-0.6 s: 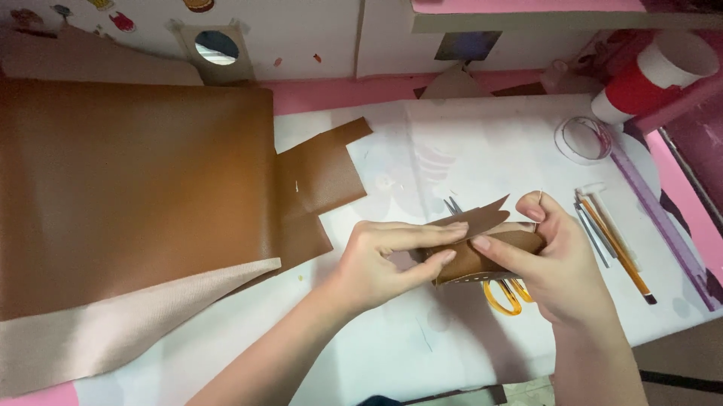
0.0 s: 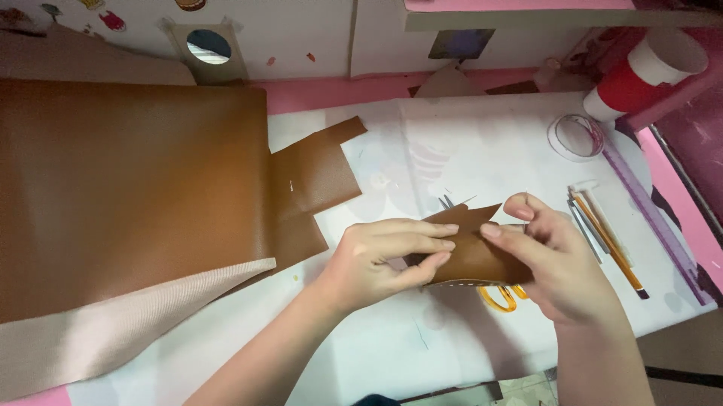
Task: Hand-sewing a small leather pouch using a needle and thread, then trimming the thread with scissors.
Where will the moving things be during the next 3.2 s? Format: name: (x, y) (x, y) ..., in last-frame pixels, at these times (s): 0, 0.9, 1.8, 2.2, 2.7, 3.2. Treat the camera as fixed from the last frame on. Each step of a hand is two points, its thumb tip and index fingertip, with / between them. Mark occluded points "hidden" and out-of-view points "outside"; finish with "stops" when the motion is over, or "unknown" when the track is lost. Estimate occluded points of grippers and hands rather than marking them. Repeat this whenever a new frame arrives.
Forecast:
small brown leather pouch: (472, 248) (473, 237) (481, 256) (483, 254) (481, 258) (482, 263)
sewing needle with thread: (526, 201) hidden hidden hidden (570, 225) (568, 218)
left hand: (443, 257)/(447, 252) (446, 249)/(453, 224) (452, 258)/(467, 232) (450, 259)/(466, 237) (458, 267)/(477, 249) (461, 287)/(478, 264)
right hand: (491, 228)/(526, 226) (526, 218)/(555, 231) (510, 241)/(578, 260) (542, 233)/(616, 248) (507, 248)/(562, 251) (505, 249)/(562, 244)

